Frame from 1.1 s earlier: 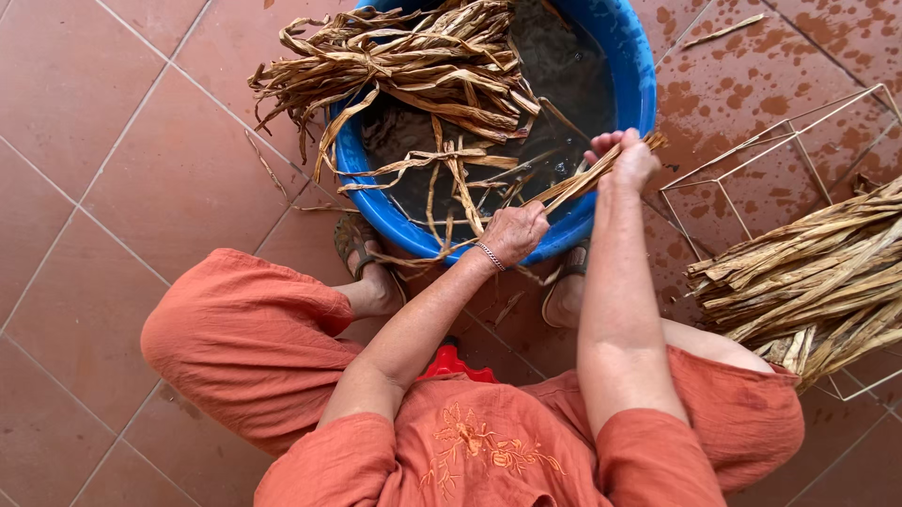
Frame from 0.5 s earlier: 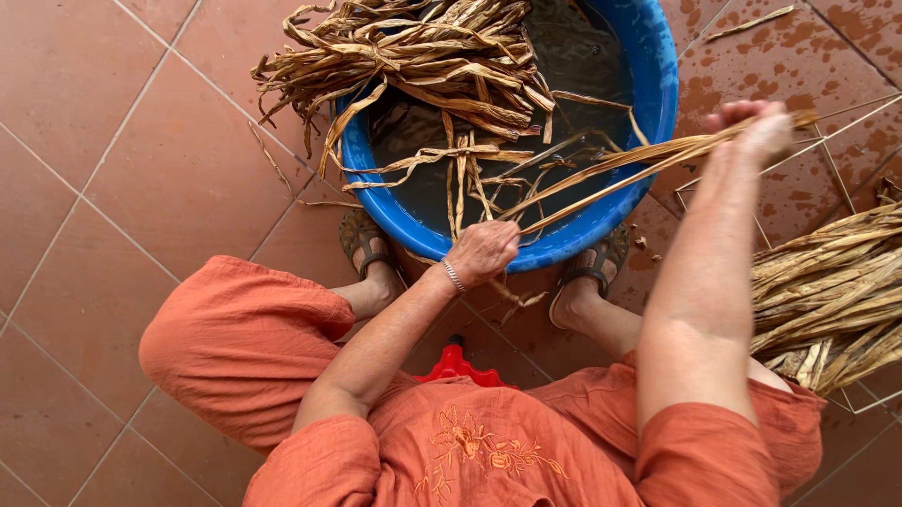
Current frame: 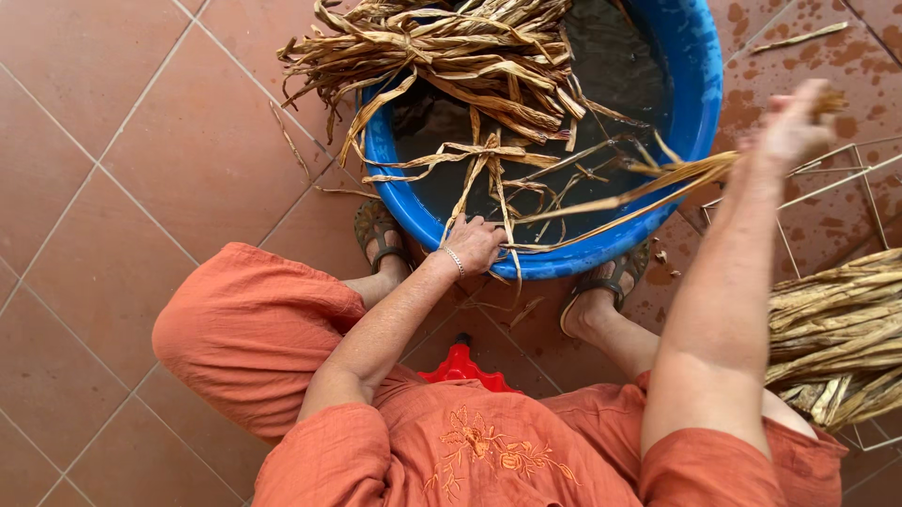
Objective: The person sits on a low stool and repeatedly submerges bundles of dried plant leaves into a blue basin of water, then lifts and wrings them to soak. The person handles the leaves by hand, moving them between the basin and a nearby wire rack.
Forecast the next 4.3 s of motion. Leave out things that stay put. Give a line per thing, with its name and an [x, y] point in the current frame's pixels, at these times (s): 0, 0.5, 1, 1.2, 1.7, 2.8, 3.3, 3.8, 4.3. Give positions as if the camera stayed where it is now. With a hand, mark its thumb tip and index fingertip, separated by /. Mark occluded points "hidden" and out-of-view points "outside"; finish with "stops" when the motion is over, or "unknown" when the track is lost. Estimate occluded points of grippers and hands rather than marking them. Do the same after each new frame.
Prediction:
small bunch of wet dried leaves: [684, 175] [574, 191] [583, 177] [562, 170] [566, 173] [596, 160] [599, 161] [594, 148] [628, 177]
left hand: [498, 248]/[498, 243] [469, 155]/[468, 146] [490, 165]/[489, 157] [495, 165]/[485, 156] [519, 155]/[517, 149] [558, 166]/[564, 148] [560, 176]/[559, 173] [567, 153]/[574, 159] [593, 208]/[586, 217]
right hand: [822, 73]/[798, 94] [562, 181]/[566, 167] [561, 162]/[568, 166] [544, 162]/[539, 171] [548, 161]/[542, 158] [577, 156]/[580, 151] [577, 157]/[575, 149] [581, 145]/[559, 148] [735, 91]/[710, 102]

